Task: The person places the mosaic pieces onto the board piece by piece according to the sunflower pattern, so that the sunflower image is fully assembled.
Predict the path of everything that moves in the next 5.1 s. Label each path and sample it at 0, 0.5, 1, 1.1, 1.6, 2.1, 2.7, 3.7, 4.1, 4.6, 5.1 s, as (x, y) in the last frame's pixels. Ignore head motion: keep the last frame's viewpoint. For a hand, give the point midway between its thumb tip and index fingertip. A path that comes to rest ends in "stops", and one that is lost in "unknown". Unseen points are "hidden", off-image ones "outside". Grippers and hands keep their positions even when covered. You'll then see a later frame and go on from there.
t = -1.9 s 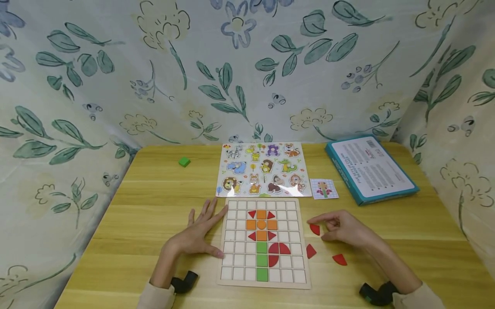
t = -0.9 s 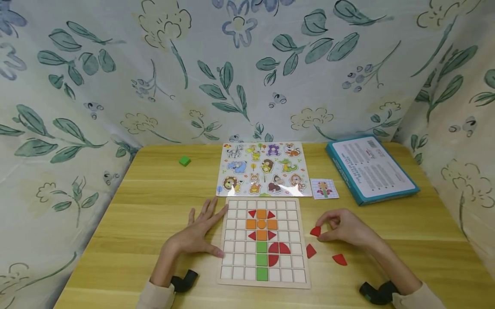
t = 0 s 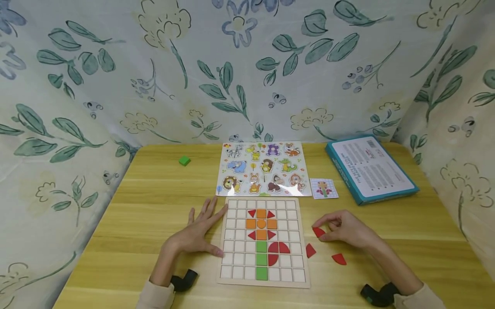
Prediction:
red quarter-circle mosaic piece: (319, 232) (285, 232) (254, 246) (253, 246) stops
red quarter-circle mosaic piece: (310, 251) (310, 251) (310, 251) (310, 251) (310, 251) (310, 251) hidden (312, 247) (311, 245) (311, 239) (269, 240)
right hand: (320, 233) (287, 234) (254, 249) (253, 249) (251, 249) (252, 249) (261, 245) (315, 244) (317, 247) (314, 241) (273, 243)

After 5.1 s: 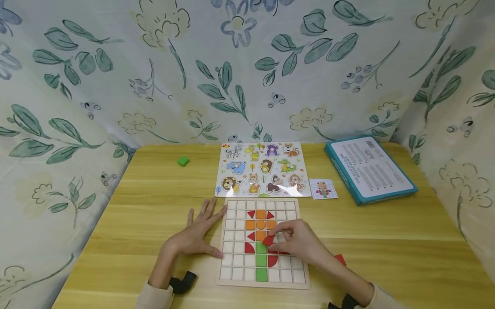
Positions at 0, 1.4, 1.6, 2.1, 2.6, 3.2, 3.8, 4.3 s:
red quarter-circle mosaic piece: (268, 241) (239, 248) stops
red quarter-circle mosaic piece: (340, 258) (340, 258) (340, 258) (340, 258) (340, 258) (338, 258) (336, 248) (336, 248)
right hand: (272, 244) (242, 250) (242, 250) (252, 244) (304, 236) (339, 258) (339, 250) (340, 251)

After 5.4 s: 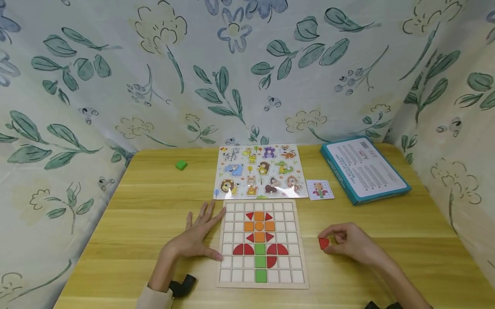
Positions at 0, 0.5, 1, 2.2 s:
red quarter-circle mosaic piece: (323, 244) (320, 245) (283, 246) (249, 261)
right hand: (325, 247) (321, 248) (283, 250) (250, 264)

